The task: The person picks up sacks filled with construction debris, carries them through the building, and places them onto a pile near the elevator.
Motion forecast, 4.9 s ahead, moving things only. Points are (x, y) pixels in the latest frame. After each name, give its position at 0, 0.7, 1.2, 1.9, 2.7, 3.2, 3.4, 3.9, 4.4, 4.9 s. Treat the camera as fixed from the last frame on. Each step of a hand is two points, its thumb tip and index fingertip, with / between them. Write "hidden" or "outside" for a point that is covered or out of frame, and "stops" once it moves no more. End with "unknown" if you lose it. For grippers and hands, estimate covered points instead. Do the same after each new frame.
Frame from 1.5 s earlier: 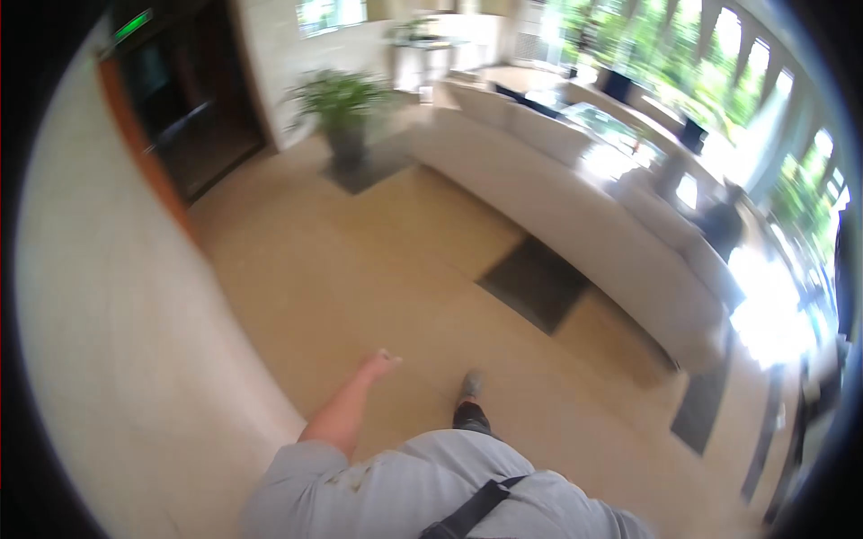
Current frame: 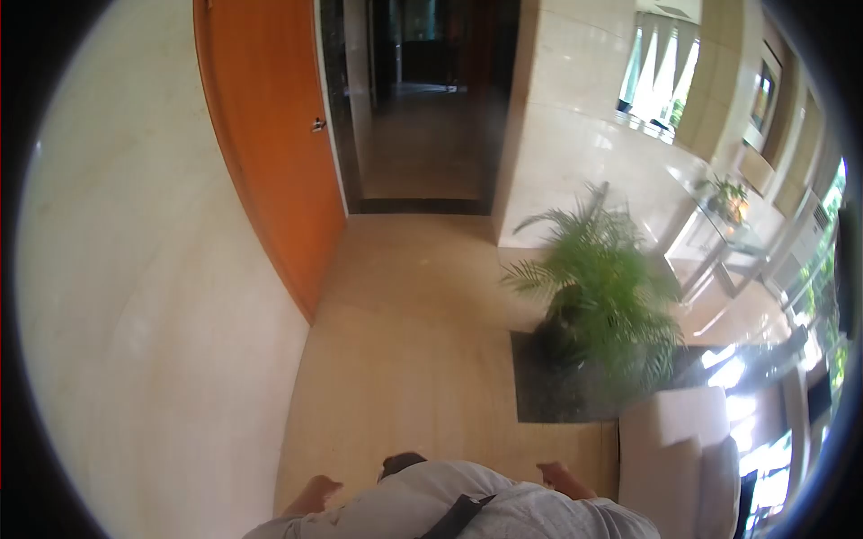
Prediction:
left hand: (343, 486)/(332, 487) (380, 215)/(370, 217) (367, 220)/(362, 226) (401, 128)/(396, 132) (404, 118)/(399, 121) (414, 108)/(408, 111) (407, 109)/(403, 112) (413, 92)/(409, 94) stops
right hand: (536, 465)/(543, 475) (486, 291)/(494, 301) (483, 198)/(486, 202) (462, 161)/(465, 165) (458, 120)/(460, 121) (458, 115)/(459, 117) (458, 103)/(460, 104) (450, 101)/(452, 102) (451, 91)/(452, 93) (447, 89)/(447, 90)

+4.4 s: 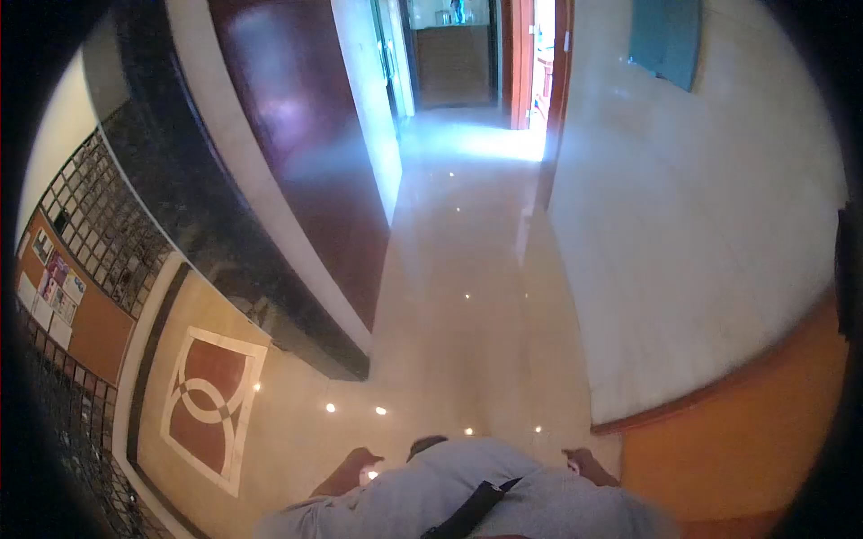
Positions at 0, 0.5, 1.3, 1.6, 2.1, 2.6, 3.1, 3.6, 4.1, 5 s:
left hand: (381, 460)/(368, 459) (383, 322)/(377, 320) (395, 204)/(391, 211) (388, 172)/(382, 176) (397, 125)/(396, 127) (402, 111)/(400, 113) (424, 94)/(420, 96) (462, 91)/(457, 91) (515, 90)/(513, 91) (559, 94)/(555, 95)
right hand: (563, 455)/(566, 459) (532, 321)/(527, 318) (516, 179)/(519, 183) (482, 161)/(484, 163) (422, 118)/(425, 120) (428, 89)/(432, 93) (460, 110)/(458, 112) (498, 108)/(498, 112) (521, 112)/(518, 115) (606, 107)/(603, 109)

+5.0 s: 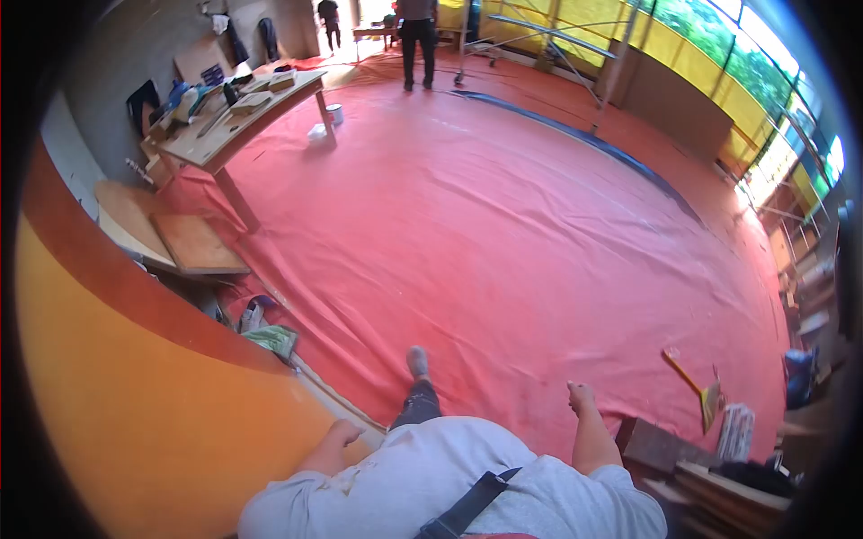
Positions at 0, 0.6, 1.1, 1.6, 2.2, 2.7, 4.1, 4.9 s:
left hand: (365, 430)/(353, 435) (362, 207)/(354, 215) (342, 191)/(336, 202) (345, 112)/(338, 117) (351, 101)/(346, 107) (361, 60)/(357, 64) (374, 29)/(371, 31) (347, 43)/(346, 44)
right hand: (570, 382)/(568, 395) (500, 270)/(508, 276) (473, 141)/(477, 146) (432, 109)/(436, 112) (430, 83)/(433, 84) (418, 60)/(420, 62) (411, 39)/(412, 40) (365, 27)/(367, 28)

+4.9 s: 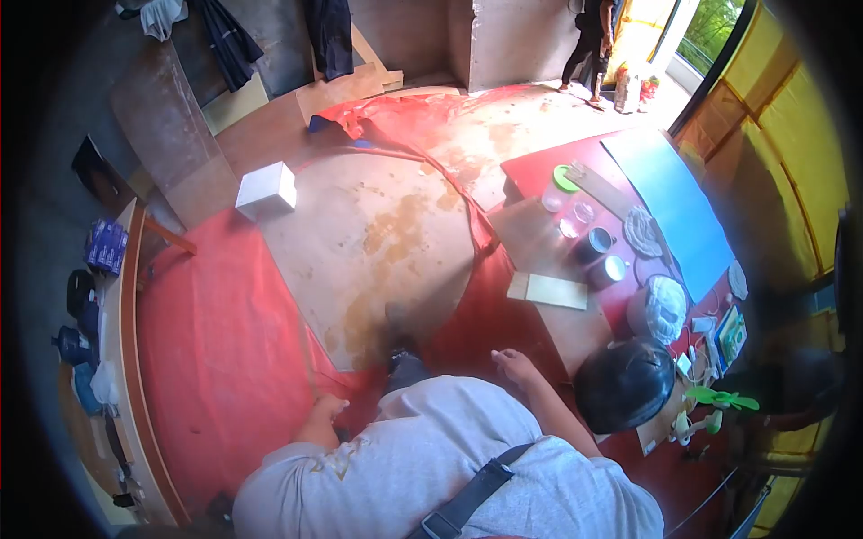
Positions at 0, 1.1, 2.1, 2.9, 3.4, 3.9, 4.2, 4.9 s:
left hand: (348, 402)/(339, 410) (366, 130)/(355, 135) (498, 34)/(490, 34) (568, 19)/(564, 20) (587, 28)/(585, 28) (606, 33)/(604, 35) (608, 37)/(606, 37) (618, 36)/(614, 36)
right hand: (495, 353)/(496, 362) (492, 86)/(492, 95) (548, 89)/(546, 95) (577, 50)/(577, 52) (591, 62)/(589, 63) (608, 43)/(606, 47) (608, 49)/(610, 54) (607, 48)/(604, 50)

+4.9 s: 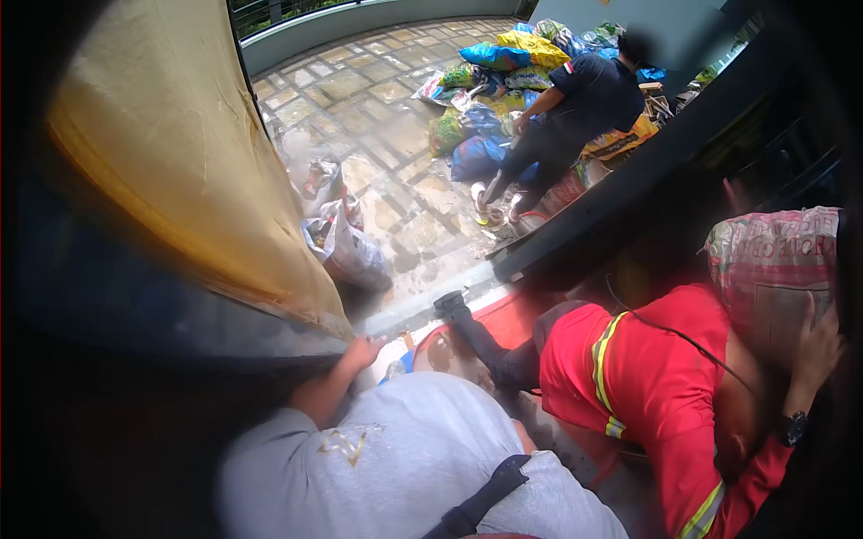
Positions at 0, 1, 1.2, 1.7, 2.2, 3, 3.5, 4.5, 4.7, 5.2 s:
left hand: (383, 340)/(370, 345) (370, 304)/(359, 319) (381, 273)/(369, 288) (354, 182)/(341, 190) (349, 111)/(340, 116) (360, 43)/(355, 45) (416, 49)/(409, 51) (486, 102)/(487, 103) (477, 100)/(477, 102) (474, 91)/(476, 93)
right hand: (499, 411)/(501, 416) (530, 287)/(531, 295) (533, 268)/(534, 277) (488, 214)/(489, 218) (466, 138)/(465, 140) (431, 105)/(430, 110) (435, 115)/(435, 119) (389, 100)/(386, 98) (390, 105)/(387, 105) (472, 104)/(466, 108)

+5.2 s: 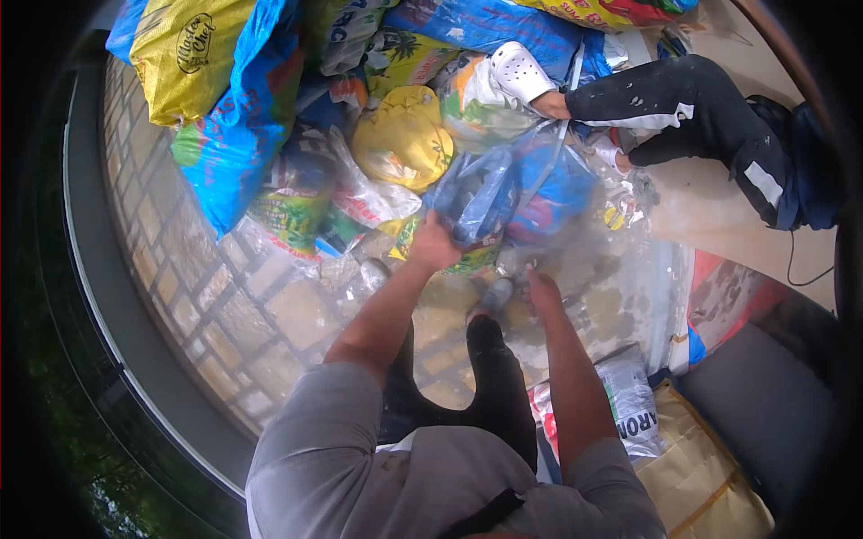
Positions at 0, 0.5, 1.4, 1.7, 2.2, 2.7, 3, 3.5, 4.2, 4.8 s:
green and yellow sack with blue top: (467, 212) (463, 212) (446, 275) (464, 297) (468, 331) (478, 323) (462, 322) (493, 328) (648, 369) (709, 376)
left hand: (455, 239)/(451, 224) (440, 225)/(433, 222) (405, 329)/(407, 326) (452, 375)/(447, 362) (461, 387)/(446, 381) (485, 373)/(475, 366) (460, 348)/(454, 346) (575, 381)/(563, 377) (689, 437)/(691, 431) (750, 400)/(749, 398)
right hand: (530, 269)/(529, 279) (496, 177)/(501, 194) (478, 306)/(488, 308) (499, 353)/(490, 357) (480, 392)/(476, 391) (505, 389)/(498, 387) (505, 388)/(493, 391) (524, 387)/(521, 381) (666, 439)/(670, 436) (730, 418)/(731, 414)

